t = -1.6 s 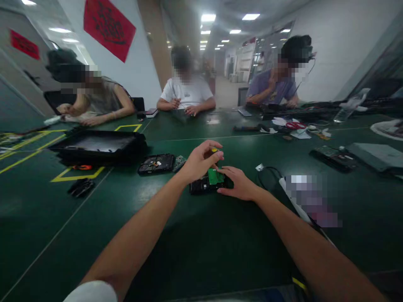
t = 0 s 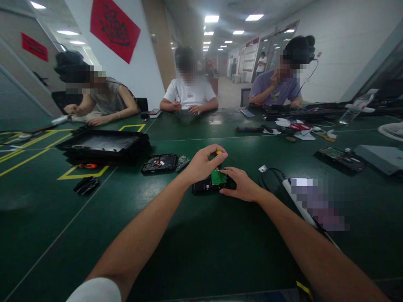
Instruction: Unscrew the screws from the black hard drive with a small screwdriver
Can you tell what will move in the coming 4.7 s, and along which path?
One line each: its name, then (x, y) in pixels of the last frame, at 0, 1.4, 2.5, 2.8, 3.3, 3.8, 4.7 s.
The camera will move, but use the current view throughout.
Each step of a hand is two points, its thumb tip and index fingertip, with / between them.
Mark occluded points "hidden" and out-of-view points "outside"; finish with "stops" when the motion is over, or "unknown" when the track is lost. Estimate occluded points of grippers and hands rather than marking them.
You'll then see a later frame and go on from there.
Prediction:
right hand: (222, 191)/(221, 171) (223, 190)/(221, 170) (222, 191)/(221, 171) (223, 191)/(221, 171) (223, 190)/(221, 171) (223, 190)/(220, 171) (225, 176)/(224, 168)

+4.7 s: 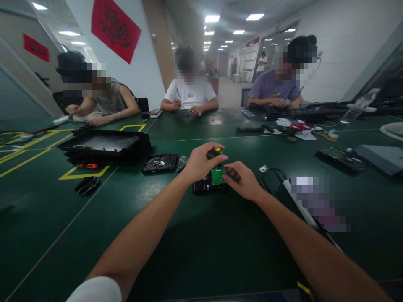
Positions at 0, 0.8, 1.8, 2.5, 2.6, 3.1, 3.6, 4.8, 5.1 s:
small yellow and black screwdriver: (219, 154) (240, 162) stops
left hand: (227, 157)/(225, 149) (185, 143)/(185, 141) (210, 159)/(212, 158) (221, 161)/(220, 159) (221, 161)/(220, 159) (220, 159)/(222, 160) (220, 160)/(222, 159) (220, 160)/(222, 159) (214, 146)/(212, 149)
right hand: (225, 177)/(224, 168) (236, 164)/(236, 156) (236, 166)/(237, 159) (237, 165)/(237, 158) (236, 164)/(236, 158) (237, 164)/(236, 158) (236, 168)/(235, 160) (236, 167)/(234, 159) (237, 166)/(236, 155)

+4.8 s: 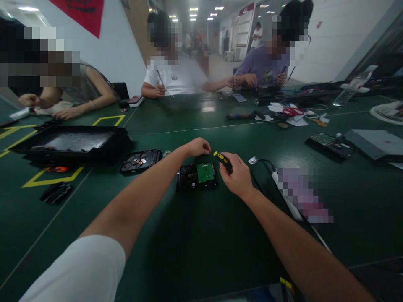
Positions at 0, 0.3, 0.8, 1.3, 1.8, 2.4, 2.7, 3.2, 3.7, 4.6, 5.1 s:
small yellow and black screwdriver: (224, 161) (225, 160) (227, 159) (228, 162) (227, 163) (217, 148) (216, 149) (222, 149) (242, 171) (241, 173) (235, 167)
left hand: (208, 154)/(210, 152) (199, 140)/(197, 143) (171, 167)/(175, 170) (169, 172)/(171, 171) (170, 170)/(173, 172) (171, 171)/(174, 171) (173, 171)/(174, 173) (174, 172)/(174, 175) (173, 172)/(173, 178) (174, 171)/(174, 176) (185, 178)/(185, 171)
right hand: (223, 164)/(220, 154) (224, 162)/(222, 150) (222, 162)/(224, 146) (221, 164)/(226, 153) (221, 164)/(225, 154) (212, 154)/(213, 151) (212, 153)/(212, 152) (217, 153)/(217, 153) (230, 171)/(231, 168) (228, 172)/(229, 170) (224, 171)/(224, 169)

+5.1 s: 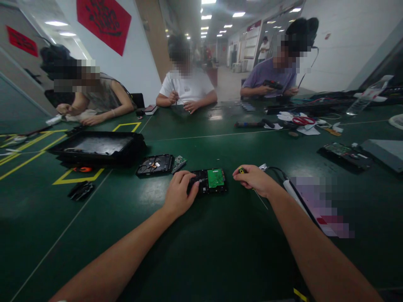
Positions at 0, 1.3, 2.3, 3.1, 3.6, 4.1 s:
small yellow and black screwdriver: (244, 174) (236, 175) (234, 175) (233, 180) (231, 182) (230, 182)
left hand: (196, 182)/(196, 176) (206, 196)/(206, 177) (207, 195)/(209, 175) (206, 199)/(210, 181) stops
right hand: (234, 177)/(234, 175) (227, 179)/(226, 178) (221, 179)/(223, 177) (221, 184)/(223, 182) (219, 187)/(221, 185) (219, 186)/(221, 184)

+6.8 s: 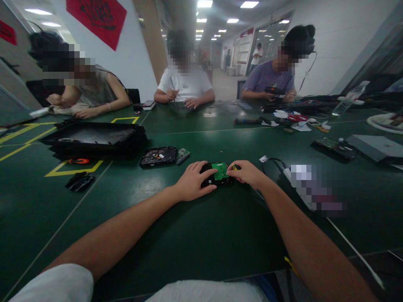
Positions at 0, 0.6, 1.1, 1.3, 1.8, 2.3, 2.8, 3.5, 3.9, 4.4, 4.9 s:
small yellow and black screwdriver: (237, 169) (236, 169) (235, 169) (234, 169) (235, 170) (244, 161) (247, 149) (245, 151) (245, 150) stops
right hand: (227, 173)/(228, 172) (227, 172)/(228, 172) (224, 174)/(225, 173) (225, 174)/(223, 173) (225, 174)/(224, 174) (240, 152)/(238, 147) (240, 151)/(242, 139) (238, 151)/(243, 139) (238, 152)/(242, 140) (238, 152)/(244, 139) (238, 154)/(239, 140)

